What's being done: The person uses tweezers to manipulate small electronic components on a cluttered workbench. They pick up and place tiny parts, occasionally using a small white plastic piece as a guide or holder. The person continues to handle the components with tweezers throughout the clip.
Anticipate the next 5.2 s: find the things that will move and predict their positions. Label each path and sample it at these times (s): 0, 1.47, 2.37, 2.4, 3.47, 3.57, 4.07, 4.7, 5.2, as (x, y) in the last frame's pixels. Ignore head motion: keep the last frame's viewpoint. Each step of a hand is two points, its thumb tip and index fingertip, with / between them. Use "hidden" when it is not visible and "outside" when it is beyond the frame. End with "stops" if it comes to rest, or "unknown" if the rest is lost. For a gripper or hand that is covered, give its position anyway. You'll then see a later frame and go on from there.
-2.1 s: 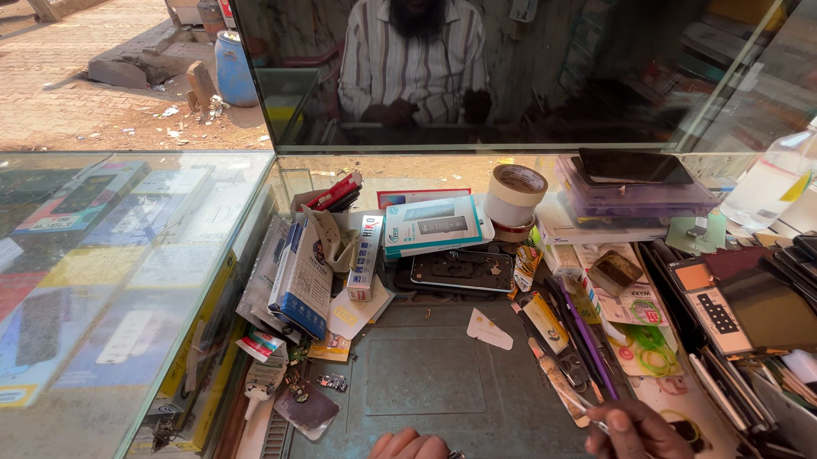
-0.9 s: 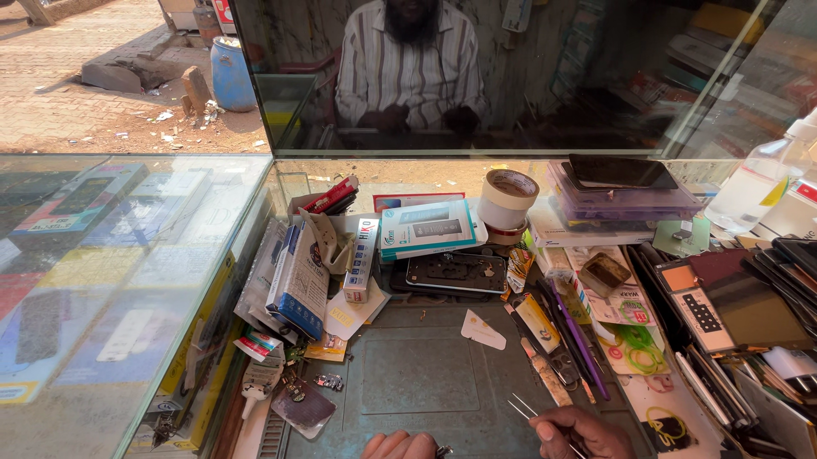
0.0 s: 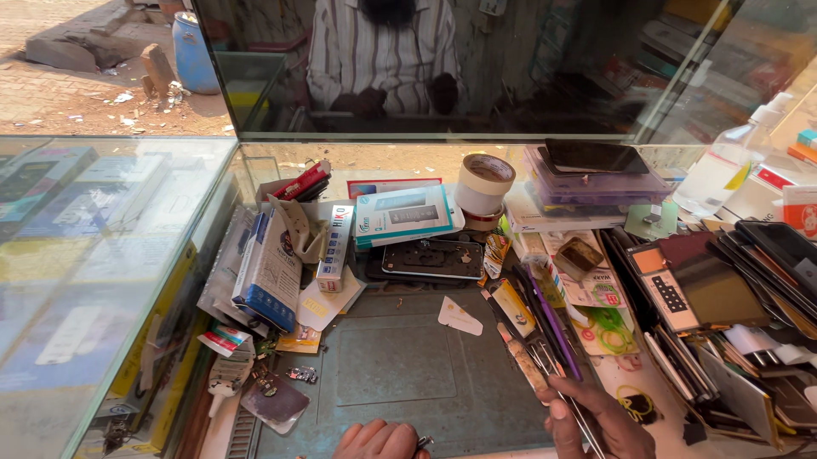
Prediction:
metal tweezers: (569, 403) (595, 368) (516, 360) (508, 351) (451, 308) (457, 311) (444, 293) (441, 315) (447, 313)
small circuit board: (423, 442) hidden (418, 433) (419, 432) (416, 425) (413, 422) (411, 419) (409, 416) (388, 407)
flat white plastic piece: (458, 317) (458, 317) (458, 317) (458, 317) (458, 317) (458, 317) hidden hidden (425, 328)
left hand: (416, 443)/(396, 453) (408, 428)/(392, 437) (413, 429)/(393, 441) (414, 428)/(393, 440) (413, 431)/(396, 436) (411, 432)/(396, 433) (415, 433)/(397, 437) (412, 429)/(392, 439) (399, 418)/(384, 419)
right hand: (557, 401)/(556, 378) (571, 351)/(576, 328) (498, 358)/(490, 331) (491, 352)/(483, 328) (449, 320)/(444, 307) (448, 322)/(449, 310) (457, 331)/(444, 318) (443, 321)/(440, 314) (443, 336)/(441, 313)

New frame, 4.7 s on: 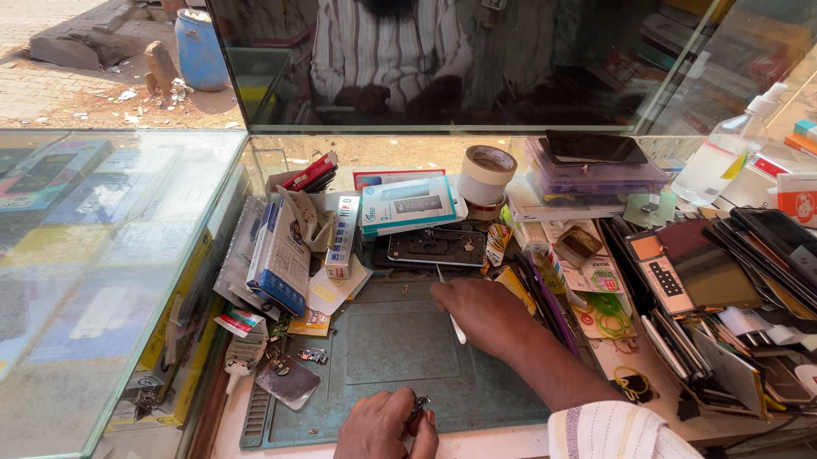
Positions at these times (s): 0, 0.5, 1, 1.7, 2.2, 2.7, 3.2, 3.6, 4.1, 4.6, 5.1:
metal tweezers: (451, 306) (457, 304) (479, 361) (560, 404) (563, 422) (566, 440) (540, 417) (511, 417) (503, 415) (506, 409) (534, 413)
small circuit board: (420, 404) (399, 396) (389, 372) (384, 362) (348, 312) (394, 384) (392, 380) (384, 373) (385, 371) (386, 369) (396, 377)
flat white plastic piece: hidden (436, 319) (435, 391) (427, 381) (372, 303) (368, 296) stops
left hand: (424, 418)/(404, 427) (411, 407)/(396, 408) (433, 386)/(397, 399) (419, 372)/(387, 392) (387, 323)/(351, 337) (413, 388)/(385, 403) (406, 385)/(380, 399) (398, 379)/(372, 391) (398, 377)/(374, 389) (397, 376)/(376, 387) (417, 396)/(384, 394)
right hand: (452, 312)/(450, 305) (454, 326)/(452, 303) (459, 388)/(471, 369) (550, 423)/(559, 417) unknown

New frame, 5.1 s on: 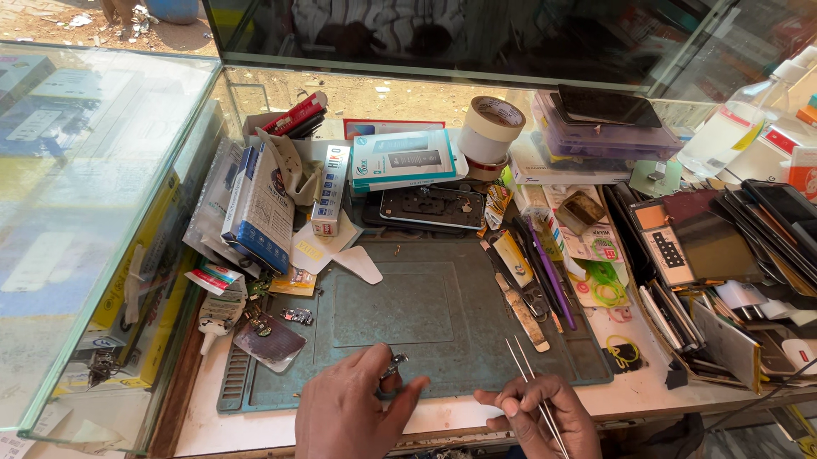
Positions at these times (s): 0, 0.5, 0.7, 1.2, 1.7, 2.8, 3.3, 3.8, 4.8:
metal tweezers: (537, 399) (539, 406) (529, 408) (519, 415) (545, 426) (585, 404) (593, 418) (589, 414) outside
small circuit board: (394, 363) (416, 391) (414, 370) (413, 345) (412, 349) (450, 426) (490, 433) (481, 421) (448, 390)
left hand: (417, 384)/(381, 382) (418, 395)/(398, 390) (421, 373)/(393, 374) (424, 354)/(395, 354) (421, 359)/(389, 361) outside/(463, 441) outside/(490, 455) (491, 408)/(503, 422) (347, 417)/(475, 403)
right hand: (513, 405)/(522, 405) (517, 414)/(524, 417) (511, 417)/(517, 422) (485, 434)/(501, 443) (518, 453)/(526, 456) (606, 441)/(611, 435) (608, 447)/(613, 438) (584, 430)/(600, 426) outside

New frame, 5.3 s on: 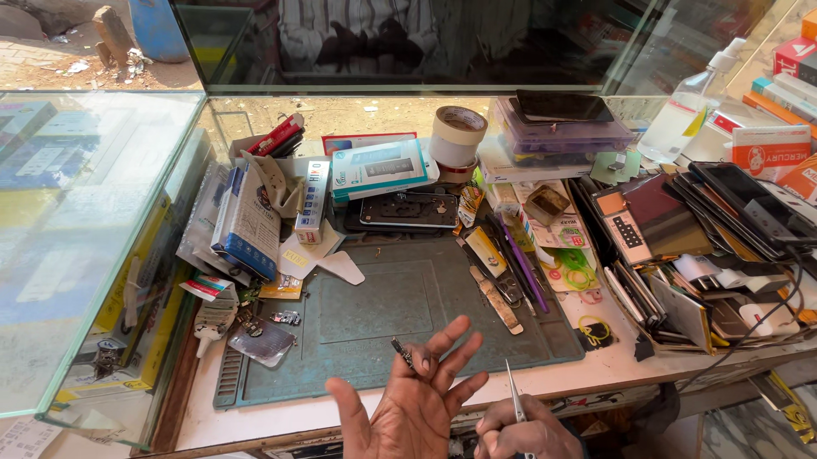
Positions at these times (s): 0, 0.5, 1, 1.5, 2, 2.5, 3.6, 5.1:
metal tweezers: (518, 408) (525, 419) (493, 406) (464, 384) (459, 390) (462, 352) (435, 350) (436, 359)
small circuit board: (402, 353) (383, 387) (331, 381) (342, 362) (332, 366) hidden (373, 373) (371, 389)
left hand: (337, 377)/(424, 376) (379, 393)/(399, 416) (363, 379)/(348, 402) (368, 361)/(329, 381) (361, 366)/(327, 385) (378, 393)/(370, 392) (378, 369)/(357, 372) (373, 390)/(362, 386)
right hand: (482, 446)/(494, 446) (508, 450)/(520, 450) (469, 432)/(484, 428) (437, 407)/(456, 399) (445, 429)/(436, 414) (442, 366)/(448, 359) (412, 344)/(418, 329) (410, 352)/(415, 341)

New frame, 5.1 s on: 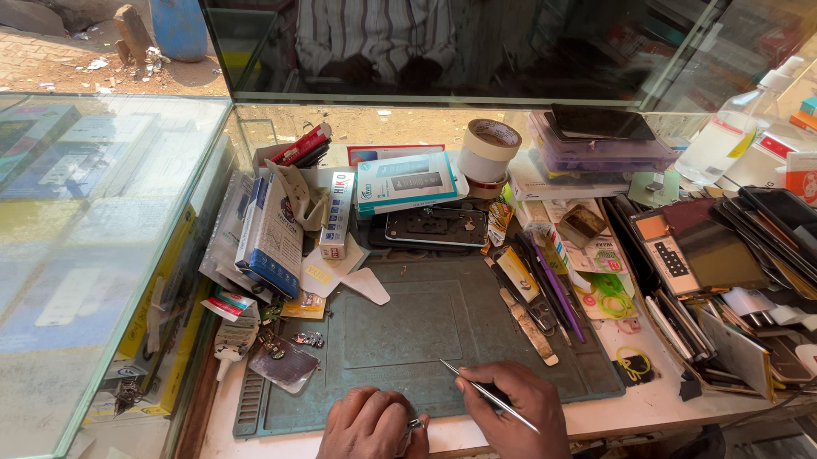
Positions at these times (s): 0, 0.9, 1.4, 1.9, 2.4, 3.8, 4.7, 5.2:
metal tweezers: (490, 397) (495, 381) (488, 377) (490, 375) (504, 405) (523, 393) (594, 359) (590, 352)
small circuit board: (414, 425) (410, 427) (408, 424) (409, 420) (402, 406) (401, 395) (423, 428) (421, 425)
left hand: (415, 425)/(405, 421) (411, 431)/(398, 431) (416, 416)/(392, 418) (418, 413)/(391, 416) (420, 410)/(403, 402) (430, 396)/(408, 399) (447, 434)/(418, 427) (448, 430)/(415, 422)
right hand: (461, 387)/(466, 376) (466, 371)/(471, 361) (462, 368)/(464, 353) (462, 366)/(466, 354) (473, 405)/(473, 395) (499, 387)/(495, 381) (567, 348)/(573, 333) (566, 338)/(573, 322)

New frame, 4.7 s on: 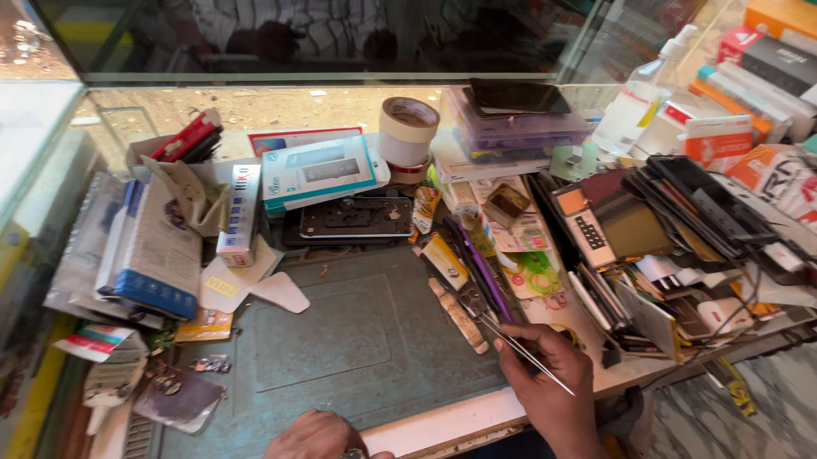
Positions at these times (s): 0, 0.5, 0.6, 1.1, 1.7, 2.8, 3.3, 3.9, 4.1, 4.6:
metal tweezers: (527, 356) (522, 352) (525, 347) (512, 347) (551, 334) (463, 393) (447, 400) (450, 405) stops
small circuit board: (355, 454) (352, 454) (351, 455) (354, 452) (354, 454) (310, 407) (324, 414) stops
small translucent grey pouch: (474, 302) (474, 302) (474, 302) (474, 302) (486, 293) (373, 404) (386, 412) stops
left hand: (382, 457)/(350, 453) (382, 455)/(345, 451) (380, 456)/(345, 449) (382, 455)/(345, 449) (382, 455)/(344, 451) (351, 429)/(314, 442) (361, 433)/(317, 440) (353, 431)/(313, 444) stops
right hand: (499, 347)/(506, 330) (497, 338)/(503, 321) (498, 337)/(504, 319) (492, 338)/(494, 317) (521, 320)/(523, 313) (430, 389)/(423, 371) (402, 400)/(411, 391) (407, 402)/(415, 392) (402, 410)/(412, 399) (405, 411)/(415, 400)

